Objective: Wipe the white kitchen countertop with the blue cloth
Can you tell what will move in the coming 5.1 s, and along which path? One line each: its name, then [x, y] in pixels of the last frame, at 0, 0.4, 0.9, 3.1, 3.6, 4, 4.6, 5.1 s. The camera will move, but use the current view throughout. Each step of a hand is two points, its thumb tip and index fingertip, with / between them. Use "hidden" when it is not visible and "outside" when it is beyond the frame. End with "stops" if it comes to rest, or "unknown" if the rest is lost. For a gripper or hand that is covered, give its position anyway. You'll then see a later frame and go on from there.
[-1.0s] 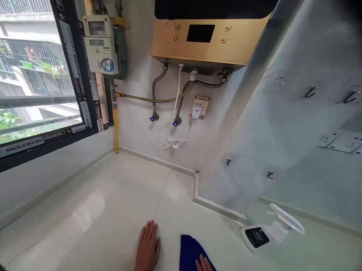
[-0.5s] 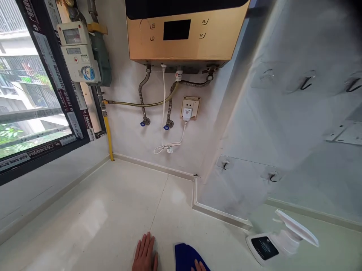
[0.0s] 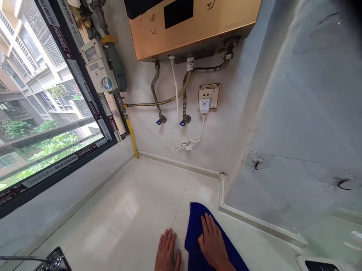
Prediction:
blue cloth: [208, 242] [205, 215] [202, 196] outside outside outside outside [259, 263]
left hand: [174, 250]/[176, 233] [173, 251]/[176, 234] [179, 260]/[177, 238] unknown
right hand: [203, 234]/[202, 217] [199, 204]/[202, 193] [197, 188]/[200, 178] outside/[218, 255] outside/[218, 253] outside/[217, 253] outside/[236, 268] [260, 247]/[268, 236]

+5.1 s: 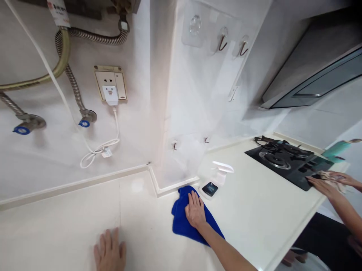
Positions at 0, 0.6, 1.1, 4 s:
blue cloth: [192, 218] [182, 248] [166, 249] [154, 220]
left hand: [122, 244]/[117, 231] [117, 251]/[111, 235] [120, 250]/[113, 235] [165, 218]/[159, 204]
right hand: [189, 206]/[189, 194] [173, 245]/[168, 223] [154, 247]/[149, 230] unknown

